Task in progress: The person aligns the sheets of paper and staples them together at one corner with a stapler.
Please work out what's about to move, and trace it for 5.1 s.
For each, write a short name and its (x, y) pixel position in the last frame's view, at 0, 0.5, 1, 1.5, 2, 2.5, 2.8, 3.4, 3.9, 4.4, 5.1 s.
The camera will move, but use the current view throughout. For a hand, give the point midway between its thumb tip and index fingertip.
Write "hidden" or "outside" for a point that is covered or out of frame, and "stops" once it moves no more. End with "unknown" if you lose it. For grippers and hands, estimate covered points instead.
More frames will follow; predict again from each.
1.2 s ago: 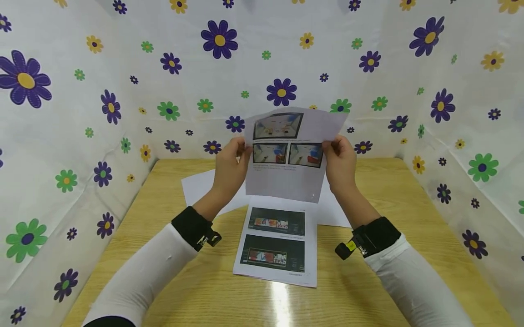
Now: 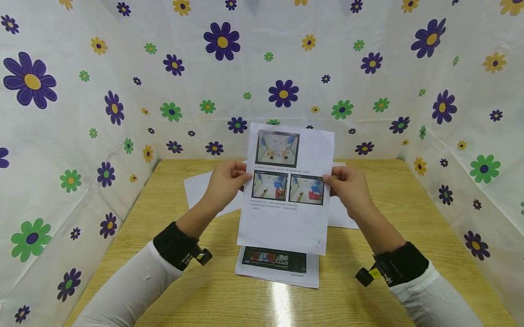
printed sheet with three photos: (287, 188) (286, 201) (285, 211) (283, 219) (282, 225) (283, 228) (282, 230) (284, 232) (285, 232) (285, 231) (290, 233)
left hand: (243, 172) (243, 184) (243, 195) (242, 203) (243, 206) (243, 211) (244, 212) (245, 215) (245, 215) (244, 214) (251, 200)
right hand: (312, 173) (309, 187) (307, 197) (303, 207) (303, 212) (302, 217) (302, 218) (303, 218) (305, 216) (305, 216) (308, 208)

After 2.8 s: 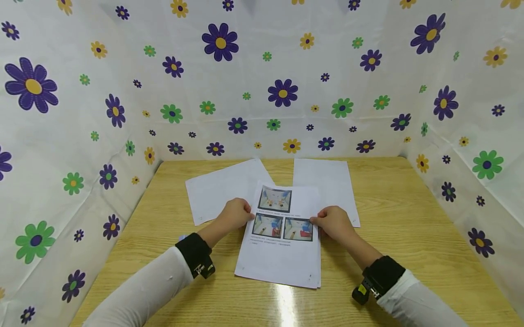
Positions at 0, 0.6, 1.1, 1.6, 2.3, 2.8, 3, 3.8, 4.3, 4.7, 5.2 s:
printed sheet with three photos: (282, 230) (284, 232) (285, 231) (285, 231) (293, 234) stops
left hand: (245, 212) (246, 215) (246, 215) (245, 214) (252, 200) (269, 190) (274, 184) (288, 171) stops
right hand: (303, 218) (304, 217) (306, 216) (306, 215) (309, 207) (317, 197) (324, 192) (338, 185) (344, 186) (343, 187) (339, 188)

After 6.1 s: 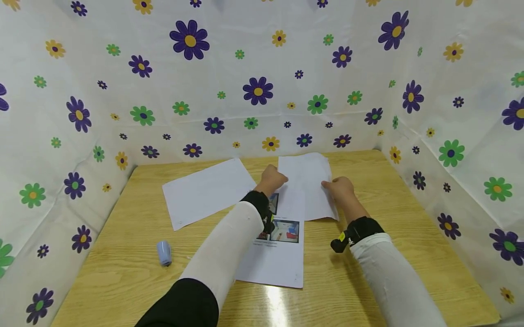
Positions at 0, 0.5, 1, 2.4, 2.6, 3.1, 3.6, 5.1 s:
blank white sheet of paper: (306, 185) (307, 186) (309, 187) (311, 164) (311, 159) (316, 144) (310, 136) (272, 148)
left hand: (272, 174) (273, 174) (273, 173) (273, 160) (273, 156) (278, 148) (271, 141) (230, 142)
right hand: (317, 182) (322, 181) (324, 183) (328, 166) (330, 161) (331, 153) (327, 143) (297, 153)

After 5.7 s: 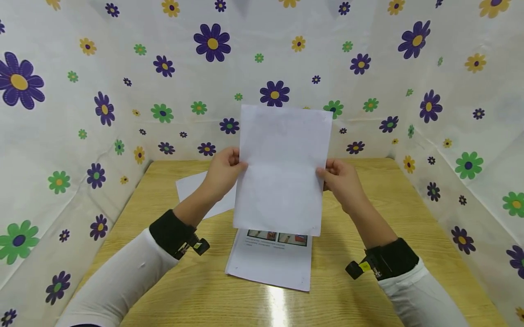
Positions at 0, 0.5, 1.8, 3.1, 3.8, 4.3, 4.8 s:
blank white sheet of paper: (282, 169) (279, 183) (275, 217) (275, 227) (275, 231) stops
left hand: (240, 160) (238, 170) (237, 201) (239, 209) (240, 213) stops
right hand: (306, 168) (303, 185) (298, 215) (297, 224) (297, 228) stops

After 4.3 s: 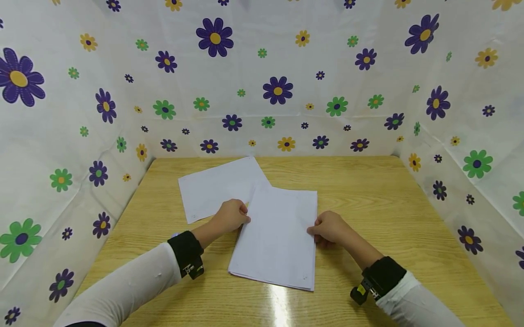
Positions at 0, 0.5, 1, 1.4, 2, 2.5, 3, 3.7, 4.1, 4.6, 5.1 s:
blank white sheet of paper: (278, 233) (278, 232) (279, 234) (281, 235) (284, 235) (293, 236) (294, 236) (299, 235) stops
blank white sheet of paper: (224, 186) (224, 186) (224, 186) (224, 186) (224, 186) (224, 186) (224, 186) (224, 186) (228, 187) (226, 193) (230, 198)
left hand: (242, 213) (241, 214) (239, 214) (241, 217) (244, 217) (251, 221) (251, 219) (217, 183) (198, 185) (195, 182) (197, 181)
right hand: (301, 229) (301, 229) (305, 223) (307, 218) (307, 218) (314, 216) (314, 211) (282, 197) (255, 199) (243, 205) (244, 204)

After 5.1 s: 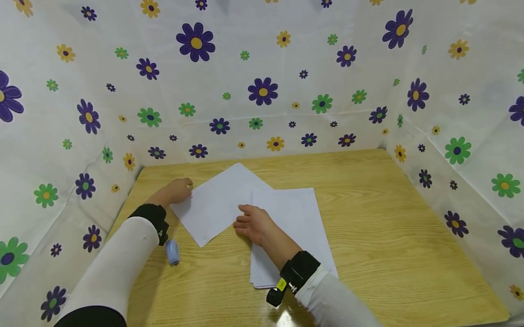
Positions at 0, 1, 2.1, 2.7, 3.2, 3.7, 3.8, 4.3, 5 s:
blank white sheet of paper: (222, 201) (216, 189) (229, 184) (248, 183) (256, 189) (269, 194) (273, 195) (281, 205) (286, 220)
left hand: (187, 186) (179, 191) (192, 190) (210, 194) (219, 195) (231, 198) (233, 199) (240, 208) (245, 222)
right hand: (235, 206) (232, 205) (247, 190) (268, 184) (278, 188) (292, 191) (295, 192) (303, 201) (307, 215)

